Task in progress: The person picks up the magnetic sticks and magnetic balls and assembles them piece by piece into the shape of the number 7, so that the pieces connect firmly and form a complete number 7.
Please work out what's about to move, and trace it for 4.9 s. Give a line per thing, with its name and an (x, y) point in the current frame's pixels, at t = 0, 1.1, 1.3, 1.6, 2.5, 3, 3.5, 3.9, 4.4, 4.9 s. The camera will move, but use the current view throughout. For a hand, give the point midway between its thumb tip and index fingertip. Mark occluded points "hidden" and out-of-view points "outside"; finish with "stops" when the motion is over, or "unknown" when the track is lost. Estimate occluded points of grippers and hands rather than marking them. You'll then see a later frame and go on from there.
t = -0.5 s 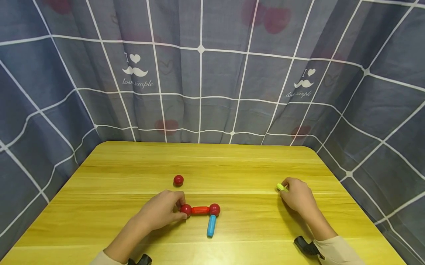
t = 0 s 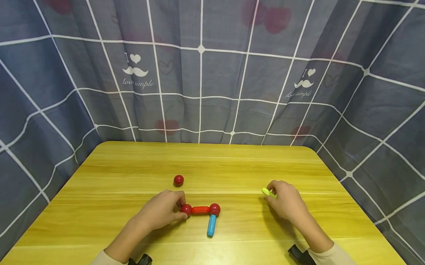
yellow-green magnetic stick: (269, 193) (253, 204) (250, 208) (246, 215) (228, 237) (221, 249) (212, 249) (206, 246) stops
left hand: (183, 216) (183, 216) (184, 216) (184, 216) (183, 216) (183, 216) (183, 215) (184, 215) (186, 213) (182, 193)
right hand: (267, 196) (250, 209) (248, 213) (244, 221) (227, 247) (221, 254) (212, 253) (208, 253) (208, 243) (206, 245)

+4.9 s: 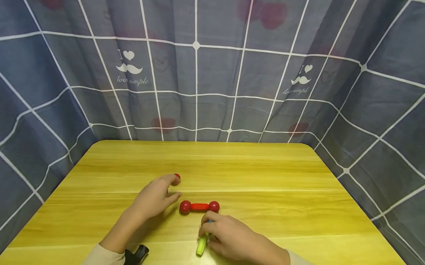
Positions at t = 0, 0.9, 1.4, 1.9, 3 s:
yellow-green magnetic stick: (202, 245) (202, 245) (202, 244) (200, 236) (204, 233)
red magnetic ball: (176, 178) (175, 195) (169, 216) (181, 238) (198, 249)
left hand: (178, 192) (172, 198) (169, 221) (180, 245) (196, 256)
right hand: (202, 245) (198, 247) (198, 244) (196, 238) (200, 234)

